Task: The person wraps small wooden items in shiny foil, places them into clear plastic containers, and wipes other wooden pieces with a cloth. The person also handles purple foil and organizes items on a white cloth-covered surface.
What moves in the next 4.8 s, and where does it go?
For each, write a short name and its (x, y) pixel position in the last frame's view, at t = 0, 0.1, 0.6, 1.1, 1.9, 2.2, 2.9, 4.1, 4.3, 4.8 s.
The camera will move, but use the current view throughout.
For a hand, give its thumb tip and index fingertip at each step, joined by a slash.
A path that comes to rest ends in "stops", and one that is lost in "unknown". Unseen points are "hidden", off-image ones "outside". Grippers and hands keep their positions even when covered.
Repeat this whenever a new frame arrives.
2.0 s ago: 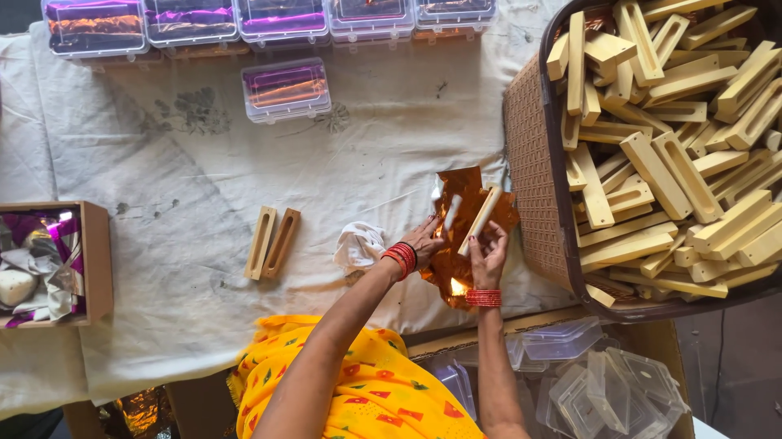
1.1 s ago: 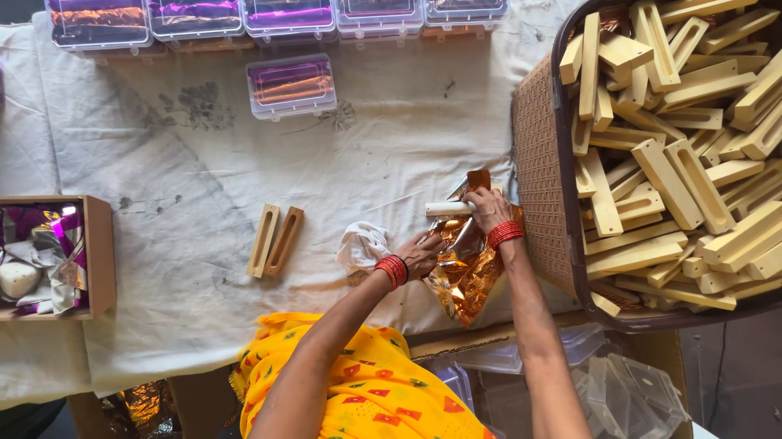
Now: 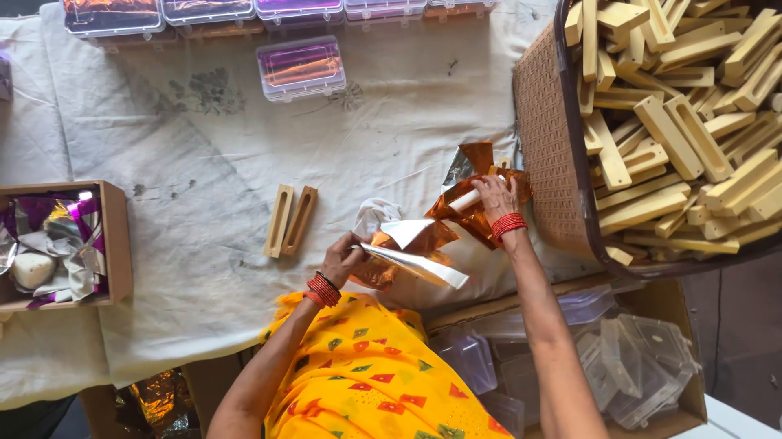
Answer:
pale slotted wooden block: (474, 195) (477, 194) (489, 194) (489, 194) (489, 194) (489, 194) (503, 185) hidden hidden hidden
crumpled copper foil sheet: (407, 252) (390, 278) (375, 282) (386, 275) (450, 252) (468, 239) (471, 219) (475, 214) (475, 210) (477, 231)
copper and silver foil sheet: hidden hidden hidden hidden (384, 267) (398, 282) (455, 216) stops
left hand: (362, 247)/(365, 246) (355, 246)/(356, 245) (355, 237)/(356, 234) (365, 219)/(369, 212) (380, 223)/(378, 220) (415, 226)/(416, 211) (453, 210)/(468, 191) (448, 232)/(473, 191) (446, 220)/(472, 188) (445, 220)/(449, 220)
right hand: (489, 191)/(475, 181) (493, 202)/(479, 183) (403, 280)/(421, 241) (403, 280)/(401, 270) (487, 236)/(481, 228) (494, 219)/(490, 212) (508, 202)/(515, 188) (492, 177)/(505, 168) (512, 157)/(520, 148) (490, 169)/(496, 154)

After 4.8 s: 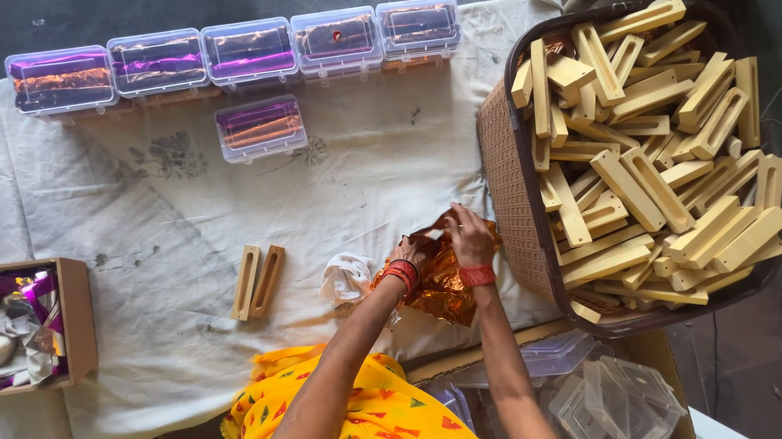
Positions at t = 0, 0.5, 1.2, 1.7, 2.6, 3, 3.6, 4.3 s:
pale slotted wooden block: (566, 206) (557, 197) (452, 232) (431, 251) stops
copper and silver foil sheet: (384, 293) (384, 293) (384, 293) (382, 297) (218, 394) outside (102, 418) (262, 352)
light slotted wooden block: (246, 282) (246, 282) (246, 282) (246, 282) (246, 282) (246, 282) (284, 280) (338, 291)
brown slotted wooden block: (268, 282) (268, 282) (268, 282) (268, 282) (268, 282) (268, 282) (303, 276) (364, 295)
white wiping cloth: (346, 278) (346, 278) (346, 278) (346, 278) (346, 278) (346, 278) (346, 278) (397, 306)
left hand: (415, 260)/(419, 259) (428, 250)/(424, 229) (423, 255)/(424, 229) (388, 249)/(380, 238) (259, 300)/(260, 290) (256, 371)/(211, 328) (197, 333)/(202, 320) (294, 281)/(305, 279)
right hand: (449, 217)/(454, 202) (540, 223)/(558, 198) (454, 266)/(461, 255) (430, 273)/(441, 260) (317, 320)/(318, 308) (243, 334)/(243, 317) (281, 309)/(284, 277) (365, 290)/(366, 276)

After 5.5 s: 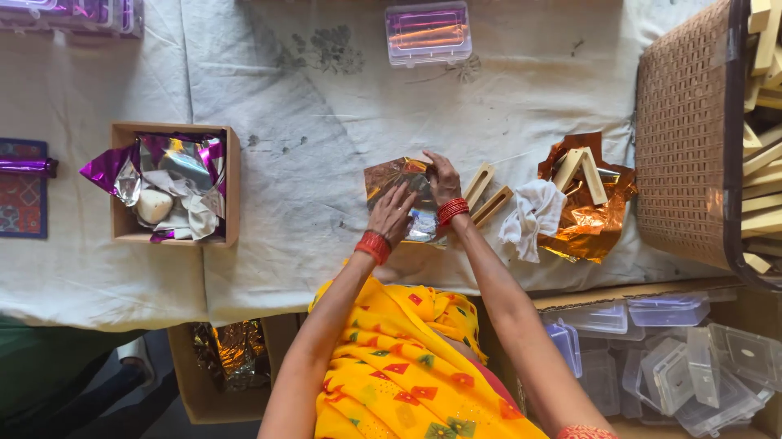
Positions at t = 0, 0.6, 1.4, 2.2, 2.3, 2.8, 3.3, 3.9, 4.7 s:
copper and silver foil sheet: (403, 199) (400, 184) (400, 190) (390, 209) (396, 204) (400, 203) (412, 200) (409, 203) (407, 207)
light slotted wooden block: (475, 188) (475, 188) (475, 188) (475, 188) (475, 188) (475, 188) (475, 188) (475, 188) (461, 180)
brown slotted wooden block: (491, 207) (491, 207) (491, 207) (491, 207) (491, 207) (491, 207) (491, 207) (491, 207) (488, 187)
left hand: (411, 217)/(416, 191) (403, 176)/(412, 154) (403, 169)/(409, 149) (379, 219)/(374, 224) (384, 215)/(382, 223) (394, 226)/(390, 192) (406, 202)/(405, 190) (404, 177)/(411, 156) (408, 191)/(406, 160)
right hand: (431, 168)/(425, 146) (428, 244)/(446, 220) (414, 255)/(414, 240) (421, 178)/(402, 166) (399, 209)/(381, 191) (410, 200)/(401, 176) (402, 185)/(387, 162) (405, 240)/(395, 216) (458, 187)/(480, 156)

